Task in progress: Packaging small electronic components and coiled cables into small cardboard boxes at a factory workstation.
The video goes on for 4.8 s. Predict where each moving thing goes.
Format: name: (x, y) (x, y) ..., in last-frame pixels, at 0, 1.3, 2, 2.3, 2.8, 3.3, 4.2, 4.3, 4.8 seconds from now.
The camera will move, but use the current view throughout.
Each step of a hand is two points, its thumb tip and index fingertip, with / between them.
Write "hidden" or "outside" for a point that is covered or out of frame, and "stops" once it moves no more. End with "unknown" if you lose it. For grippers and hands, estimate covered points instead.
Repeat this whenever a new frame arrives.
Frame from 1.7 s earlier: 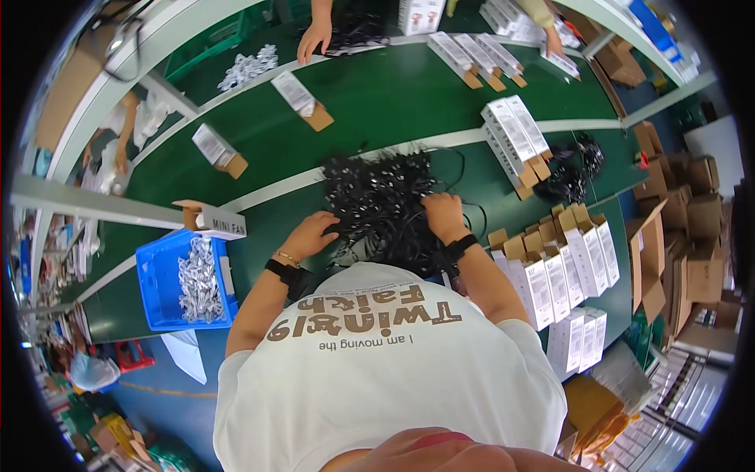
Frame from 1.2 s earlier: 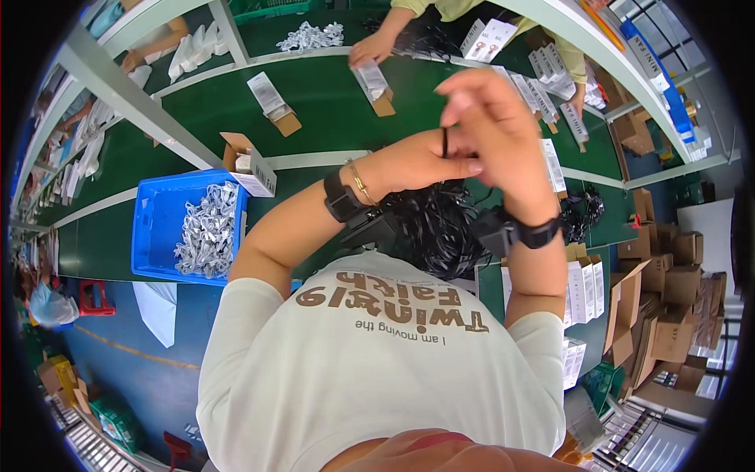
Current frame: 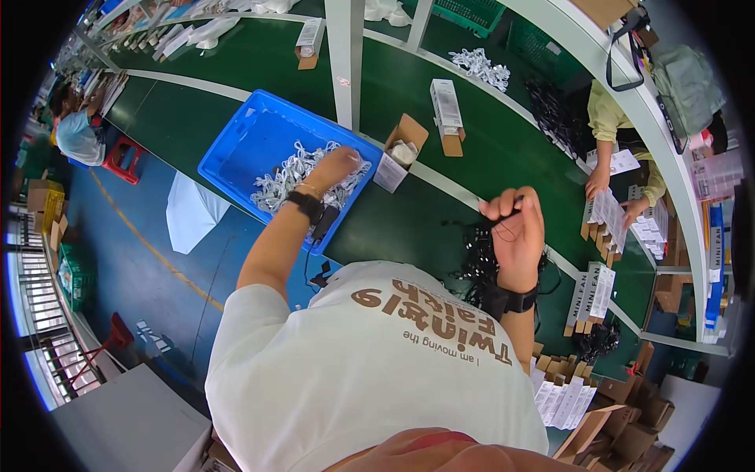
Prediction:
white mini fan box: (399, 155) (399, 155) (399, 155) (399, 155) (399, 155) (439, 187) (498, 207) (547, 266) (571, 372)
black lanyard strap: (501, 215) (480, 232) (429, 204) (426, 194) (406, 157) (438, 191) hidden hidden hidden
coiled white cable: hidden (477, 246) (437, 186) (429, 195) (399, 151) (433, 185) hidden hidden hidden
left hand: (362, 168)/(361, 166) (459, 228)/(461, 225) (427, 196)/(426, 193) (419, 192)/(417, 186) (387, 161)/(386, 128) (428, 205)/(439, 165) (483, 217)/(486, 185) (529, 264)/(540, 235) (637, 409)/(654, 404)
right hand: (533, 200)/(516, 197) (488, 223)/(489, 219) (442, 224)/(442, 219) (433, 183)/(428, 176) (409, 162)/(412, 149) (442, 196)/(445, 188) (472, 234)/(510, 211) (524, 262)/(573, 255) (558, 389)/(578, 375)

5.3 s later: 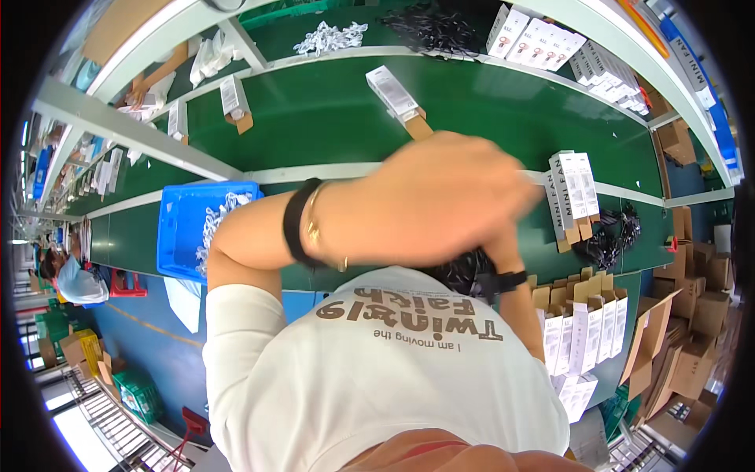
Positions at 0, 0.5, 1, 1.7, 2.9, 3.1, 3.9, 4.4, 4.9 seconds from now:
white mini fan box: (396, 100) (400, 101) (338, 129) (296, 184) stops
black lanyard strap: hidden hidden (485, 184) (338, 206) (269, 194) (321, 196) (294, 224) (320, 224) (295, 166)
coiled white cable: hidden hidden hidden hidden hidden hidden (270, 211) (308, 226) (298, 155)
left hand: (488, 217)/(501, 198) (425, 118)/(430, 112) (315, 115)/(311, 114) (369, 231)/(384, 205) (257, 208)/(259, 207) (265, 202)/(263, 201) (283, 216)/(279, 210) (314, 226)/(310, 222) (291, 197)/(282, 179)
right hand: (479, 226)/(479, 211) (453, 239)/(449, 237) (485, 184)/(482, 178) (376, 179)/(321, 147) (276, 177)/(272, 184) (327, 190)/(323, 187) (309, 235)/(303, 229) (336, 225)/(330, 218) (299, 168)/(294, 152)

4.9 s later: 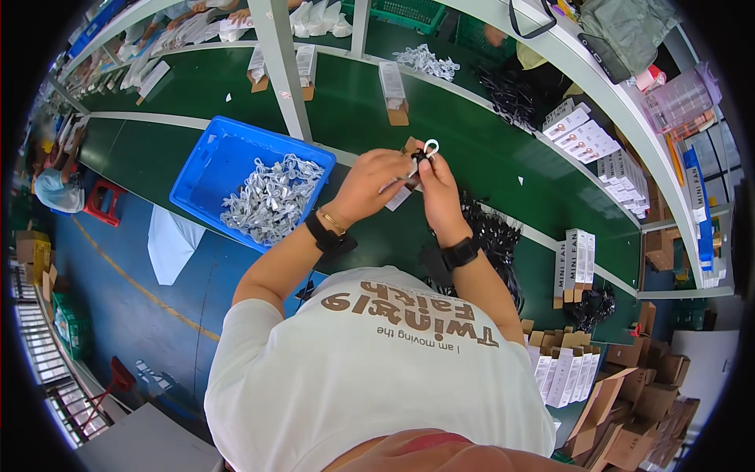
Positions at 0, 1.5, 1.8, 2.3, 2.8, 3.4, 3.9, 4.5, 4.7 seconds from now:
white mini fan box: (402, 185) (416, 191) (442, 179) (556, 328) (549, 375) stops
white mini fan box: (393, 92) (393, 92) (393, 92) (393, 92) (448, 102) (439, 100) (405, 176) (425, 177) (425, 177)
black lanyard strap: hidden hidden hidden hidden hidden hidden (498, 261) (574, 210) (589, 206)
left hand: (400, 183)/(409, 163) (403, 210)/(401, 174) (434, 196)/(425, 165) (461, 199)/(467, 185) (443, 139)/(445, 136) (430, 100)/(428, 96) (389, 165)/(382, 161) (551, 238)/(561, 235) (551, 207)/(551, 222)
right hand: (422, 161)/(417, 146) (415, 214)/(413, 204) (451, 219)/(483, 186) (543, 347)/(573, 331) (514, 308)/(521, 295) (500, 281)/(501, 274) (498, 265)/(498, 260) (623, 205)/(632, 172) (660, 240)/(676, 214)

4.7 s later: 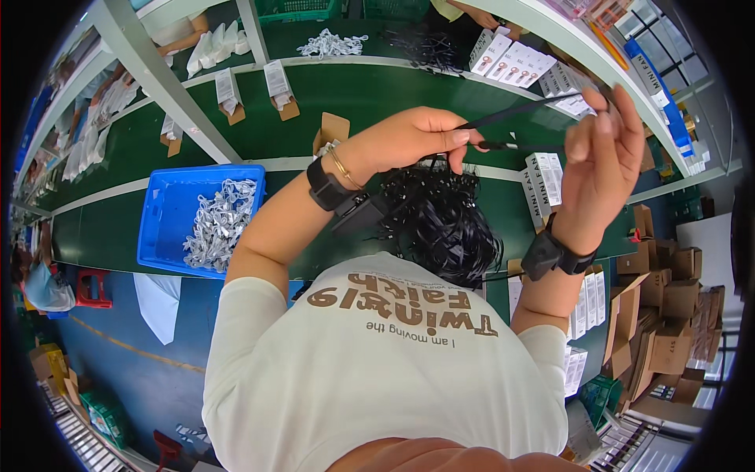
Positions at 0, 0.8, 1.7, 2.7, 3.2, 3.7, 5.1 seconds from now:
black lanyard strap: (507, 114) (492, 137) (487, 147) (436, 187) (432, 191) (500, 215) (399, 179)
left hand: (468, 133)/(478, 149) (486, 174)/(491, 171) (476, 211)/(479, 202) (433, 168)/(442, 175) (435, 177)/(442, 186) (401, 177)/(388, 175) (253, 184)/(256, 181)
right hand: (607, 120)/(616, 85) (535, 143)/(520, 127) (535, 128)/(524, 100) (449, 192)/(455, 180) (436, 198)/(438, 195) (511, 203)/(515, 194) (407, 178)/(397, 177)

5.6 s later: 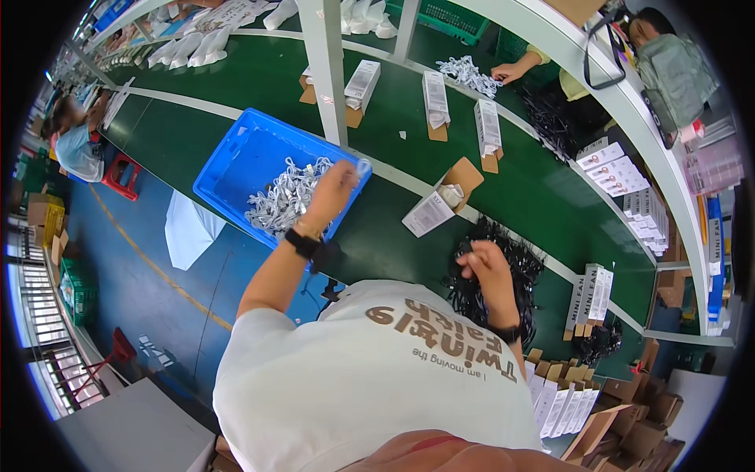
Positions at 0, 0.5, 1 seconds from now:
black lanyard strap: (466, 250) (427, 237) (473, 248)
coiled white cable: (360, 169) (417, 229) (472, 261)
left hand: (356, 183)/(358, 177) (420, 225)/(419, 217) (457, 240)/(458, 234)
right hand: (470, 254)/(469, 244) (445, 248)/(442, 240) (471, 234)/(470, 223)

